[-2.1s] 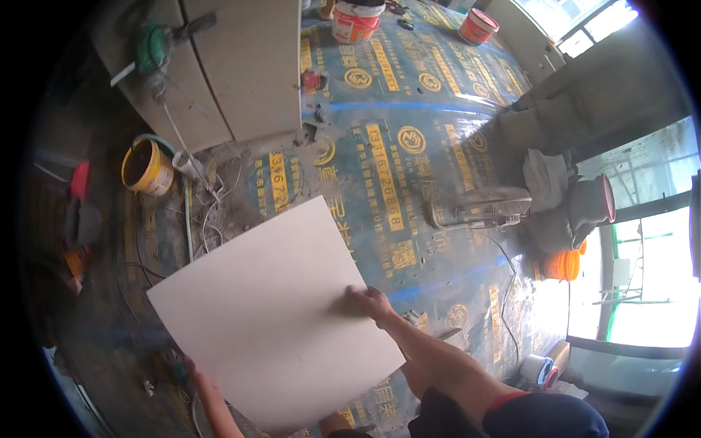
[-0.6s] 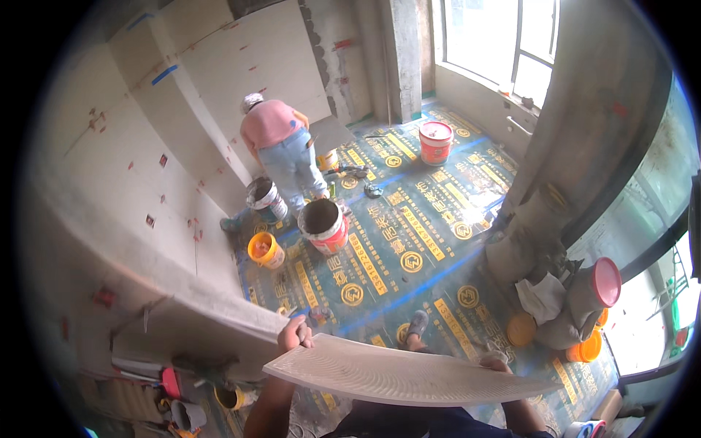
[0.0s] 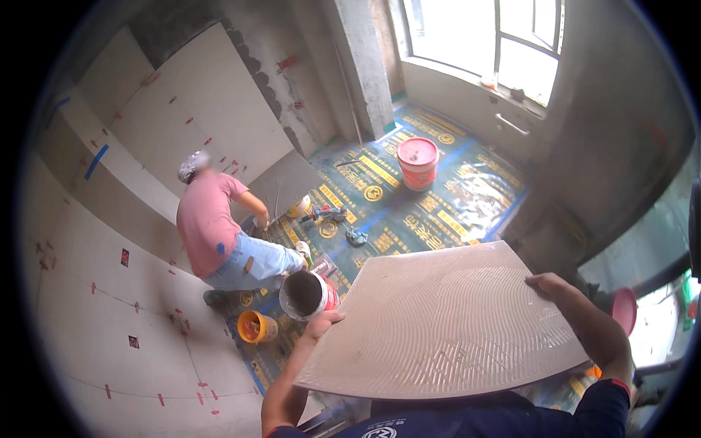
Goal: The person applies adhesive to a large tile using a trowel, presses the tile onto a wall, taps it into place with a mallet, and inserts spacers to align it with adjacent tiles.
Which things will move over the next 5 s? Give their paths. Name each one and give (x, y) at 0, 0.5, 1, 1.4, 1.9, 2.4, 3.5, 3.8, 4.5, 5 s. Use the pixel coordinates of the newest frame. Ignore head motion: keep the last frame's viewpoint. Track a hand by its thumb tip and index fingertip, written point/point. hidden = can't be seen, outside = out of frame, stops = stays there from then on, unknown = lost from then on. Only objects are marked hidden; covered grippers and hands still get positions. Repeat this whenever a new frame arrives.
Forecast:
white tile with ridged back: (438, 323) (409, 219) (414, 152) (414, 155) (428, 169) (392, 147) stops
large tile coated with grey adhesive: (283, 184) (283, 184) (283, 184) (283, 184) (283, 184) (283, 184) (277, 190) (283, 193) (293, 197) (263, 166)
left hand: (343, 312)/(355, 314) (347, 220)/(347, 223) (369, 169)/(371, 173) (380, 177)/(381, 183) (387, 197)/(384, 201) (319, 245)/(319, 252) (298, 198)/(299, 200) (260, 229)/(259, 233) (288, 267)/(298, 281) (218, 219)/(228, 221)
right hand: (526, 278)/(519, 286) (488, 239)/(487, 247) (465, 161)/(467, 174) (461, 166)/(464, 177) (465, 168)/(473, 167) (388, 171)/(389, 176) (347, 202)/(347, 190) (332, 188)/(343, 194) (362, 189)/(372, 194) (309, 125)/(310, 134)

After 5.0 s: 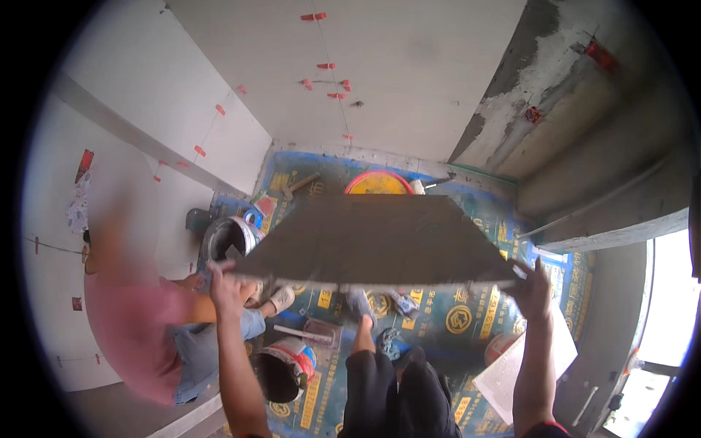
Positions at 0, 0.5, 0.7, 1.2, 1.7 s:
large tile coated with grey adhesive: (372, 239) (355, 169) (357, 176) (382, 176) (434, 119)
left hand: (208, 265)/(231, 263) (252, 191)/(243, 180) (279, 209)/(270, 194) (295, 194)/(291, 186) (335, 120)/(331, 113)
right hand: (529, 263)/(510, 259) (482, 202)/(503, 189) (490, 201)/(506, 193) (486, 194)/(495, 190) (507, 194)/(506, 195)

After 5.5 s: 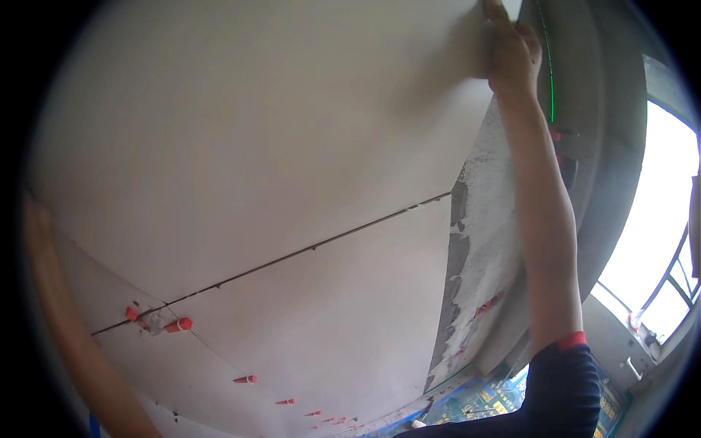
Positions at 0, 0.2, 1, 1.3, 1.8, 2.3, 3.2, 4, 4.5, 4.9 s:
large tile coated with grey adhesive: (257, 120) (210, 136) (237, 76) (233, 71) (244, 62) (259, 68) (304, 128) (295, 149) (220, 165) (201, 203)
right hand: outside/(487, 14) (454, 11)/(473, 11) (454, 24)/(458, 13) (440, 7)/(451, 22) (446, 8)/(458, 20) (455, 20)/(470, 19) outside/(430, 16) (347, 97)/(388, 48) (387, 96)/(401, 51) unknown

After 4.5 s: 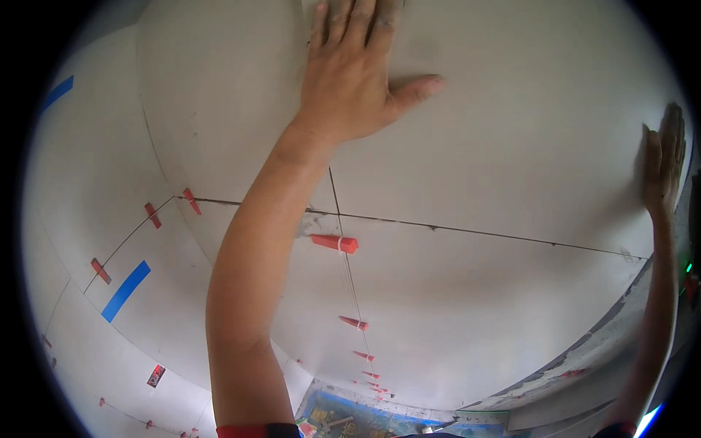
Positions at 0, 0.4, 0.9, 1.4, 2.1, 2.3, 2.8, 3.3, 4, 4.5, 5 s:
large tile coated with grey adhesive: (509, 99) (473, 124) (508, 16) (509, 7) (522, 22) (544, 32) (569, 92) (532, 68) outside (505, 2) (519, 27)
left hand: (430, 83)/(400, 1) (410, 57)/outside (567, 94)/outside (601, 119)/(577, 40) (439, 30)/(323, 0) (408, 24)/outside (376, 35)/(308, 3) (389, 35)/(314, 10) outside outside (423, 16)/outside

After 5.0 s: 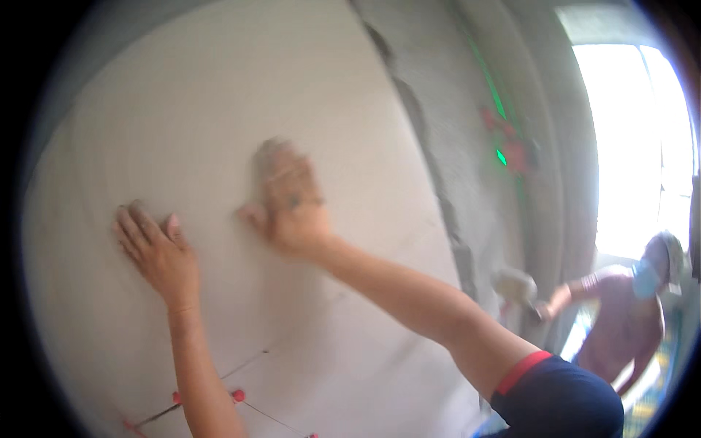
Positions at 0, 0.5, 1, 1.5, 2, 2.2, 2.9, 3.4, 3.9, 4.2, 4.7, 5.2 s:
large tile coated with grey adhesive: (235, 181) (271, 171) (305, 164) (324, 154) (270, 146) (278, 140) (236, 155) (227, 173) (267, 214) (258, 217) (219, 183) (260, 155)
white rubber mallet: (518, 289) (518, 289) (493, 253) (448, 187) (397, 77) (345, 25) outside (232, 36) (355, 117) (349, 129) (242, 38) (318, 23)
right hand: (250, 208)/(271, 156) (490, 370)/(496, 366) (490, 294)/(495, 298) (418, 228)/(418, 248) (391, 124)/(389, 152) (358, 62)/(357, 86) (316, 42)/(326, 68) (264, 77)/(285, 95) (374, 156)/(381, 183) (387, 164)/(398, 185) (267, 87)/(289, 113) (320, 62)/(319, 92)

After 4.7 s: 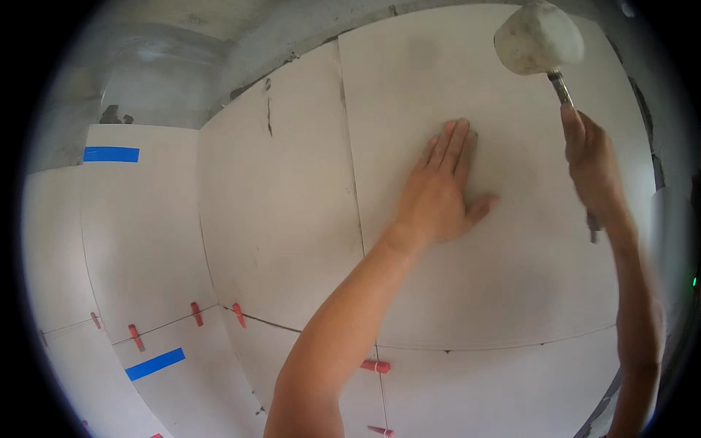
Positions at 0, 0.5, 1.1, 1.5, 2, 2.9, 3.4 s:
large tile coated with grey adhesive: (487, 181) (532, 174) (537, 163) (560, 180) (587, 191) (509, 234) (480, 249)
white rubber mallet: (541, 46) (597, 59) (615, 33) (629, 104) (630, 298) (619, 283) (477, 330)
left hand: (492, 198)/(466, 133) (481, 195)/(463, 132) (573, 184)/(563, 125) (568, 176)/(564, 117) (575, 258)/(578, 210) (448, 243)/(460, 203) (451, 237)/(457, 202)
right hand: (560, 109)/(570, 145) (604, 105)/(595, 136) (627, 86)/(616, 120) (635, 153)/(626, 180) (622, 331)/(604, 350) (616, 337)/(620, 317) (526, 354)/(505, 335)

